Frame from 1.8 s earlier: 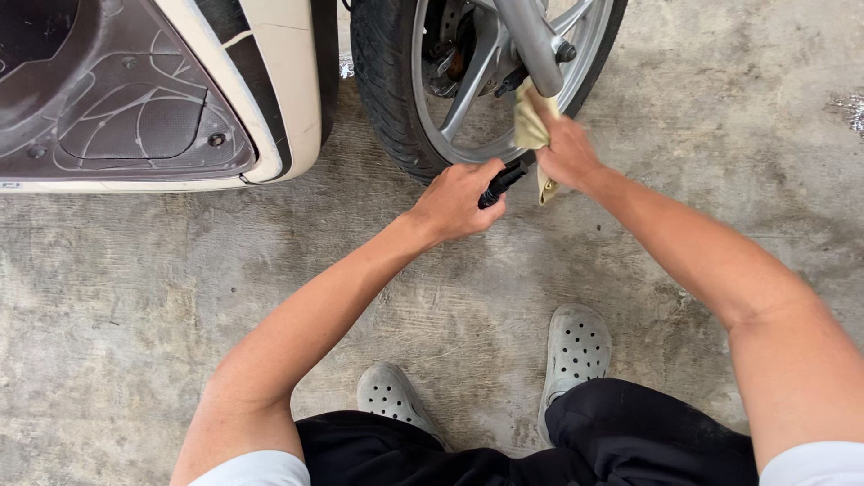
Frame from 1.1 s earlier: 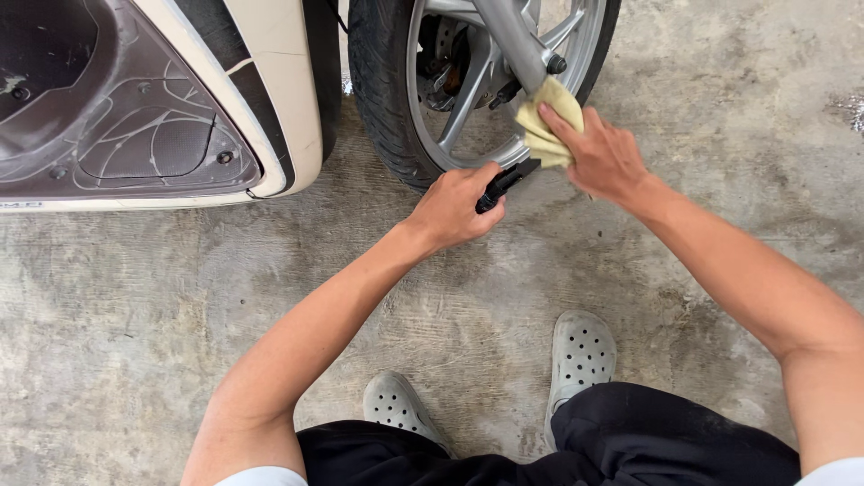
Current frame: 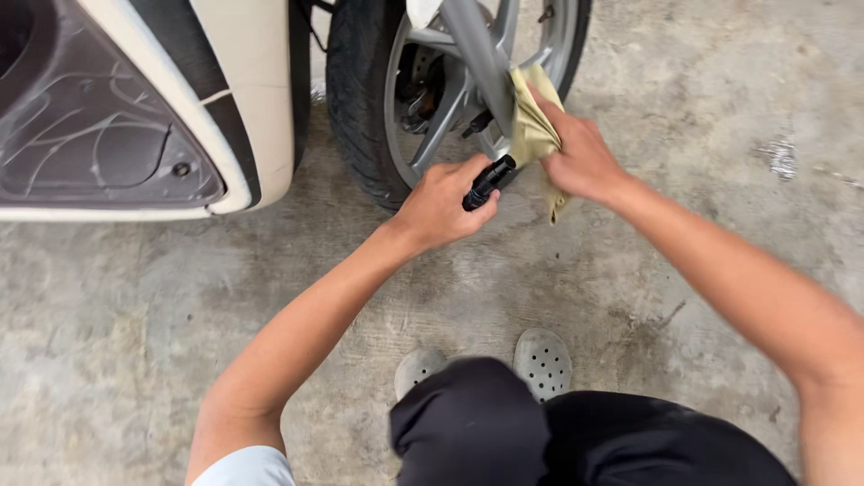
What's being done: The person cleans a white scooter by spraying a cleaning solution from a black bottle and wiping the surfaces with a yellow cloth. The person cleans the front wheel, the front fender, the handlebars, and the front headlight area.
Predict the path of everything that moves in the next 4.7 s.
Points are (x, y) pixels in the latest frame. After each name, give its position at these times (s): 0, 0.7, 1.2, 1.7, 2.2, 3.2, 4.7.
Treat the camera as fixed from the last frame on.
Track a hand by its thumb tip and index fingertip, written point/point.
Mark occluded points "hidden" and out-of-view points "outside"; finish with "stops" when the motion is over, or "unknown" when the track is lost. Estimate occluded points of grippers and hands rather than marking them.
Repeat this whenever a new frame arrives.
black spray bottle: (486, 184) (516, 162) (609, 157) (655, 114) (617, 97) (642, 103) hidden
yellow cloth: (535, 124) (504, 70) (498, 81) (535, 107) (539, 73) (508, 90) hidden
left hand: (499, 197)/(492, 176) (528, 172)/(523, 149) (623, 170)/(620, 139) (670, 124)/(662, 99) (639, 105)/(621, 86) (657, 121)/(662, 47) unknown
right hand: (546, 146)/(526, 87) (509, 99)/(491, 57) (509, 109)/(479, 64) (544, 127)/(507, 77) (548, 100)/(518, 56) (518, 158)/(489, 86) unknown

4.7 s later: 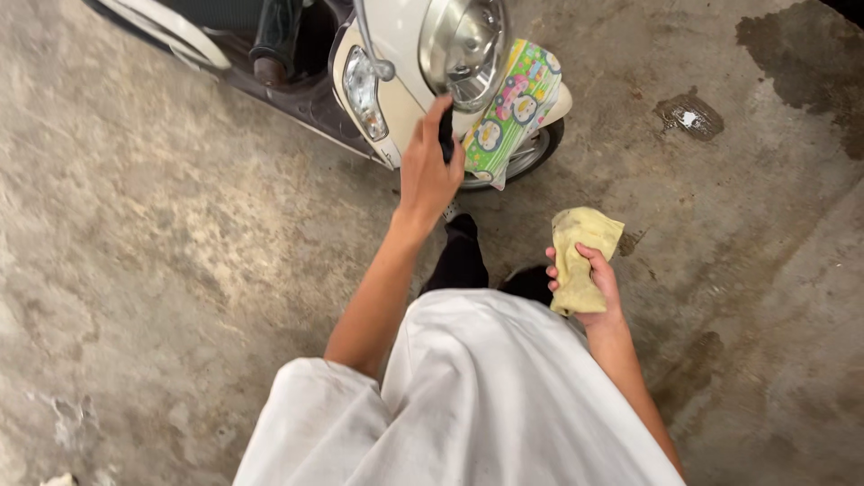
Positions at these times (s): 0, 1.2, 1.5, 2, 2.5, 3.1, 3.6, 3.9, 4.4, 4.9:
black spray bottle: (445, 132) (460, 17) (443, 35) (398, 62) (357, 62) (351, 69) (351, 72) (359, 68) (308, 54) (321, 76)
yellow cloth: (582, 257) (600, 130) (574, 137) (495, 28) (419, 55) (395, 70) (414, 36) (406, 35) (423, 27) (371, 76)
left hand: (459, 143)/(448, 101) (470, 25)/outside (456, 42)/outside (413, 63)/(393, 36) (375, 65)/(359, 32) (367, 82)/(361, 61) (368, 83)/(357, 71) (365, 74)/(368, 76) (353, 68)/(357, 64) (327, 79)/(329, 69)
right hand: (581, 245)/(558, 242) (604, 105)/(568, 129) (580, 110)/(540, 127) (504, 65)/(494, 5) (430, 114)/(414, 29) (411, 113)/(386, 49) (420, 94)/(402, 16) (421, 76)/outside (423, 71)/(408, 16) (393, 121)/(360, 54)

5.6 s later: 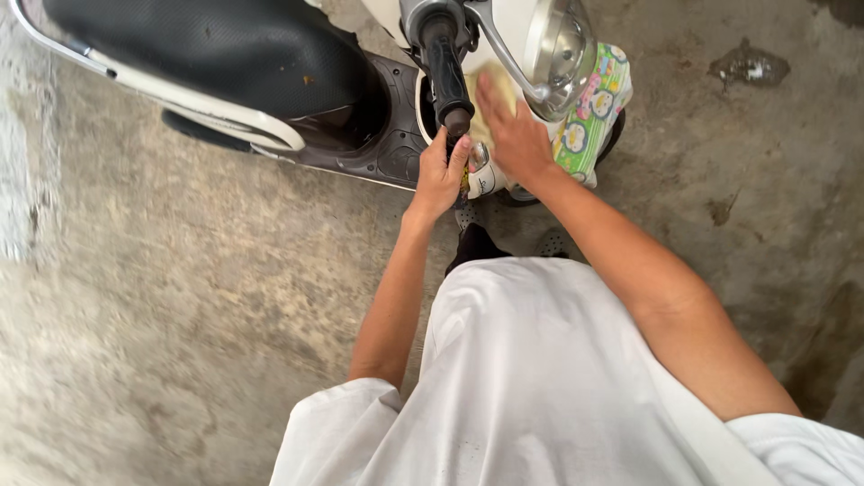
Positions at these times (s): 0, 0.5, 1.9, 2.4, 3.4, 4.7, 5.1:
black spray bottle: (462, 173) (431, 137) (439, 163) (435, 151) (441, 161) stops
yellow cloth: (489, 100) (488, 99) (511, 140) (503, 150) (500, 138) (481, 85) (531, 153)
left hand: (468, 140)/(467, 141) (444, 121)/(445, 122) (452, 129)/(461, 122) (450, 120)/(451, 122) (462, 127)/(462, 119) (448, 123)/(447, 116) (457, 124)/(453, 121)
right hand: (502, 139)/(476, 87) (474, 150)/(471, 112) (508, 163)/(507, 114) (499, 173)/(498, 129) (505, 175)/(506, 120) (491, 124)/(475, 62) (542, 142)/(525, 137)

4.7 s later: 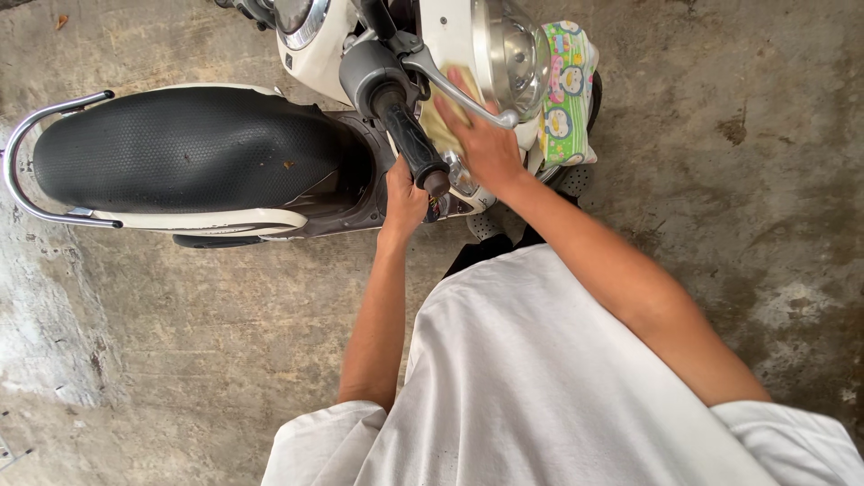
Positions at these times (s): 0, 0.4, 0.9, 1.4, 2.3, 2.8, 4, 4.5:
black spray bottle: (432, 205) (436, 205) (439, 206) (477, 167) (449, 202) (455, 160) (488, 173) (460, 169)
yellow cloth: (450, 115) (523, 157) (514, 164) (509, 148) (527, 148) (503, 147) (529, 178) (538, 147)
left hand: (431, 163)/(428, 156) (440, 162)/(435, 160) (448, 164)/(448, 164) (501, 178)/(487, 170) (458, 172)/(452, 161) (480, 172)/(470, 166) (522, 200)/(498, 167) (474, 158)/(467, 151)
right hand: (473, 145)/(436, 98) (529, 144)/(511, 144) (561, 143)/(511, 138) (534, 136)/(509, 126) (561, 137)/(550, 144) (490, 209)/(506, 191) (555, 184)/(563, 168) (602, 124)/(606, 114)

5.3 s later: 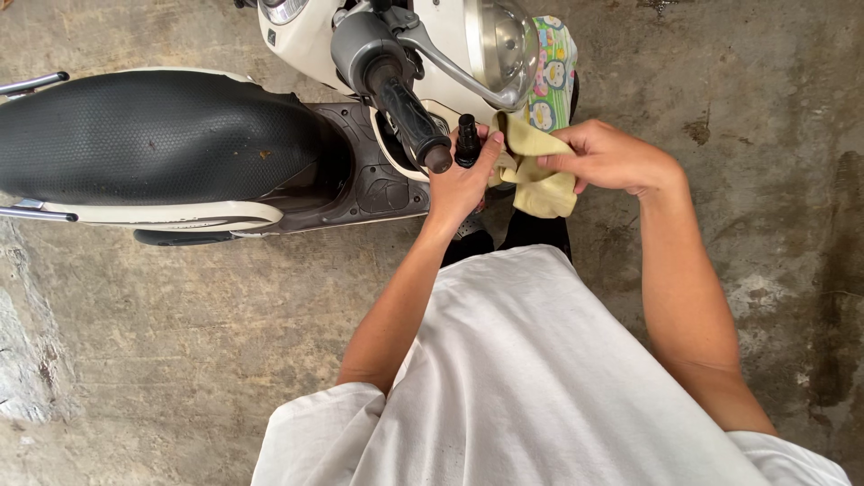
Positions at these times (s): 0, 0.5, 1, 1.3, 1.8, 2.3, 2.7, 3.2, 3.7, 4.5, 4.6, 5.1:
black spray bottle: (467, 143) (483, 159) (438, 195) (442, 184) (461, 155) (481, 166) (466, 139) (422, 208) (456, 186) (427, 211) (430, 203) (425, 193)
yellow cloth: (537, 165) (515, 170) (500, 154) (502, 151) (513, 148) (531, 123) (499, 181) (526, 166) (487, 125) (500, 182) (501, 166) (480, 39)
left hand: (500, 136)/(489, 137) (515, 170)/(512, 156) (464, 153)/(445, 157) (460, 134)/(446, 143) (501, 179)/(477, 132) (505, 170)/(496, 150) (493, 160)/(474, 153) (468, 177)/(453, 165) (479, 134)/(470, 122) (462, 171)/(455, 162) (456, 157)/(448, 158) (441, 171)/(444, 174)
right hand: (542, 162)/(534, 164) (572, 115)/(543, 111) (546, 134)/(542, 133) (533, 184)/(537, 181) (528, 170)/(509, 145) (541, 111)/(533, 112) (517, 156)/(513, 136) (562, 101)/(545, 105) (488, 196)/(473, 160) (505, 179)/(497, 181) (512, 155)/(500, 154) (439, 83)/(424, 37)

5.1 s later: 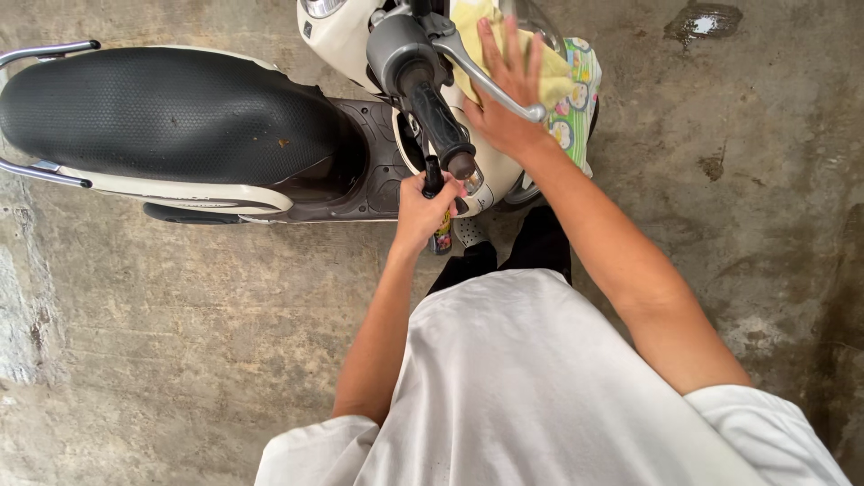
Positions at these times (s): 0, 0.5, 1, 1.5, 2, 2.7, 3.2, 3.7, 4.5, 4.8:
black spray bottle: (437, 203) (434, 208) (446, 190) (435, 149) (421, 180) (414, 185) (424, 191) (447, 177) (450, 193) (449, 187)
yellow cloth: (510, 61) (496, 128) (485, 138) (482, 226) (492, 70) (451, 149) (493, 105) (496, 119) (513, 159) (482, 152)
left hand: (457, 183)/(459, 186) (455, 188)/(456, 191) (464, 188)/(465, 180) (458, 148)/(449, 135) (441, 176)/(429, 171) (433, 185)/(421, 178) (445, 190)/(430, 177) (469, 173)/(461, 164) (468, 163)/(460, 161) (462, 164)/(457, 157)
right hand: (465, 97)/(456, 52) (497, 149)/(477, 118) (478, 170)/(473, 144) (458, 199)/(462, 185) (478, 112)/(508, 54) (461, 182)/(436, 146) (478, 150)/(483, 99) (485, 163)/(477, 117) (507, 192)/(503, 145) (483, 185)/(474, 147)

